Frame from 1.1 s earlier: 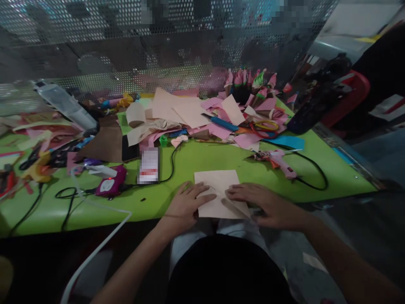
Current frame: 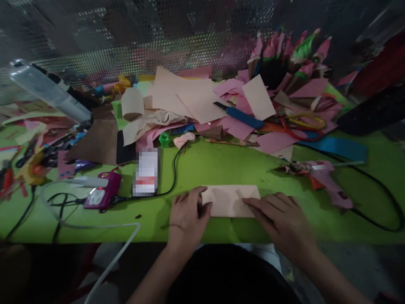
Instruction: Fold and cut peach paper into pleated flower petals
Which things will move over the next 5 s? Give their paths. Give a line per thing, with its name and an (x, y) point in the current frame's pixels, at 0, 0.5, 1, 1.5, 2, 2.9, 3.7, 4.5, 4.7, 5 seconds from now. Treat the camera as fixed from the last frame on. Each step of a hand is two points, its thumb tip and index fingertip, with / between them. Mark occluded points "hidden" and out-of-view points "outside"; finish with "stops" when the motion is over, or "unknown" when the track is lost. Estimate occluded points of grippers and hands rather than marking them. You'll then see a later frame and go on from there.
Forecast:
square peach paper sheet: (230, 201) (230, 200) (229, 200) (229, 198) (230, 197) (230, 200) (240, 187) (231, 201) stops
left hand: (204, 203)/(206, 190) (205, 200)/(206, 194) (205, 200)/(207, 195) (211, 210)/(225, 206) (228, 237)/(235, 211) (205, 237)/(210, 213) (231, 203)/(248, 185) (202, 204)/(215, 204) (200, 209)/(222, 201) (206, 225)/(221, 209)
right hand: (252, 207)/(243, 201) (253, 204)/(243, 199) (251, 203)/(243, 196) (249, 203)/(241, 194) (252, 218)/(243, 202) (269, 241)/(263, 218) (257, 198)/(250, 188) (254, 235)/(233, 206) (251, 232)/(235, 205) (254, 245)/(238, 209)

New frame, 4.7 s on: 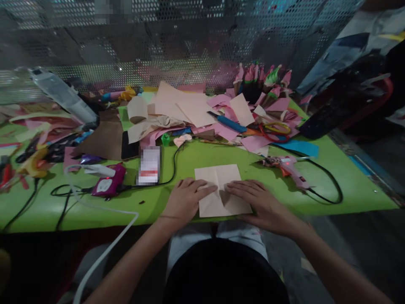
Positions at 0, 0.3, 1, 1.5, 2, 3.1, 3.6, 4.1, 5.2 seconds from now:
square peach paper sheet: (221, 190) (222, 190) (222, 178) (220, 178) (220, 178) (217, 178) (220, 176) (222, 179) (236, 183)
left hand: (196, 196)/(215, 189) (201, 210)/(213, 195) (201, 182)/(200, 173) (200, 183)/(201, 173) (200, 182)/(200, 175) (208, 193)/(220, 181) (219, 207)/(215, 190) (201, 209)/(207, 188) (223, 207)/(224, 186)
right hand: (238, 214)/(225, 190) (241, 223)/(227, 193) (239, 178)/(235, 167) (239, 179)/(231, 180) (238, 176)/(231, 177) (236, 178)/(230, 175) (221, 209)/(215, 187) (239, 211)/(232, 189) (270, 202)/(263, 189)

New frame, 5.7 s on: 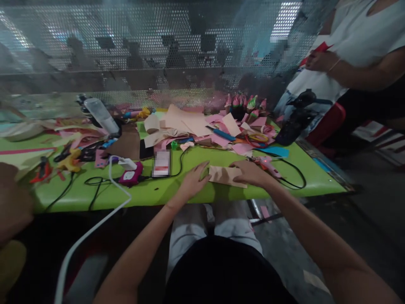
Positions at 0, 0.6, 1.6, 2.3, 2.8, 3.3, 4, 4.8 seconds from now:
square peach paper sheet: (225, 176) (207, 141) (199, 140) (202, 139) (210, 148) (211, 146) (208, 137) (209, 138)
left hand: (211, 176)/(211, 163) (201, 134)/(210, 137) (195, 140)/(195, 141) (198, 147)/(196, 145) (203, 149)/(200, 146) (201, 147)/(200, 146) (202, 147)/(202, 148) (203, 145)/(202, 148)
right hand: (235, 178)/(229, 168) (219, 137)/(214, 136) (217, 145)/(212, 148) (219, 145)/(208, 135) (219, 139)/(223, 140) (222, 138)/(223, 136) (220, 139)/(224, 141) (220, 138)/(227, 137)

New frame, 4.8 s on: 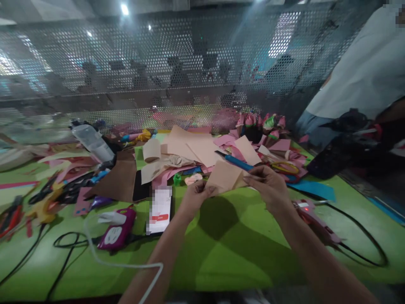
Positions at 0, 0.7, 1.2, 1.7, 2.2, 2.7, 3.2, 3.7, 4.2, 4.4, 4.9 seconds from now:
square peach paper sheet: (225, 177) (229, 177) (226, 176) (227, 175) (231, 177) (242, 164) (241, 165) (245, 204) (224, 183) (228, 181) (233, 188)
left hand: (218, 188)/(215, 187) (226, 193)/(220, 186) (224, 190)/(220, 189) (224, 192)/(221, 192) (225, 194)/(222, 193) (216, 185)/(214, 182) (220, 185)/(216, 191) (220, 187)/(227, 193) (218, 185)/(214, 186) (217, 183)/(216, 189) (222, 191)/(220, 199)
right hand: (242, 177)/(250, 174) (229, 187)/(229, 184) (238, 176)/(238, 180) (253, 168)/(251, 171) (229, 185)/(233, 185) (245, 174)/(248, 175) (245, 176)/(249, 174) (248, 188)/(248, 189) (233, 185)/(237, 189) (233, 184)/(242, 187) (233, 185)/(235, 180)

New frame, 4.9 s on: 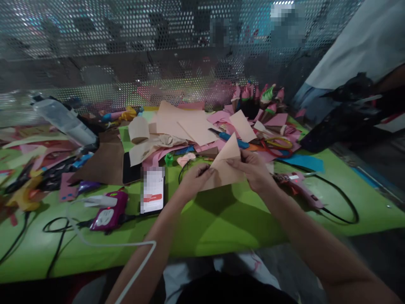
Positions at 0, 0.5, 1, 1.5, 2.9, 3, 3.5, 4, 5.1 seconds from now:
square peach paper sheet: (225, 166) (223, 176) (226, 176) (225, 177) (234, 163) (236, 162) (242, 153) (217, 153) (229, 159)
left hand: (214, 170)/(213, 177) (215, 170)/(215, 178) (220, 174)/(215, 181) (216, 171)/(218, 177) (211, 171)/(211, 173) (211, 171)/(211, 172) (199, 161)/(200, 161) (204, 162)/(205, 165) (206, 167)/(209, 166)
right hand: (226, 162)/(228, 157) (222, 165)/(224, 165) (223, 163)/(228, 165) (223, 164)/(226, 163) (236, 154)/(238, 150) (238, 153)/(240, 149) (245, 146)/(250, 145) (239, 149)/(239, 147) (222, 164)/(221, 165)

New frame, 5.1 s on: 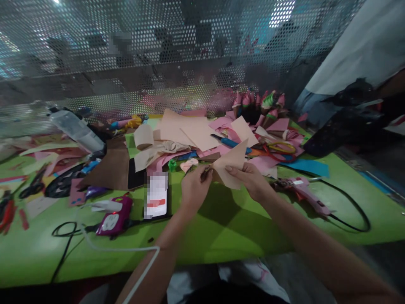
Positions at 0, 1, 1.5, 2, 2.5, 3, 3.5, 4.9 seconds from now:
square peach paper sheet: (232, 164) (228, 165) (229, 173) (229, 172) (233, 166) (235, 163) (235, 163) (229, 166)
left hand: (209, 172)/(212, 170) (208, 169)/(211, 168) (210, 170)/(214, 170) (213, 173)/(218, 165) (217, 179)/(219, 165) (219, 179)/(221, 166) (224, 183)/(224, 166) (208, 174)/(215, 170)
right hand: (225, 169)/(223, 170) (222, 172)/(220, 173) (218, 177)/(220, 176) (215, 179)/(221, 177) (216, 173)/(224, 171) (219, 170)/(226, 172) (220, 167)/(226, 170) (223, 171)/(226, 157)

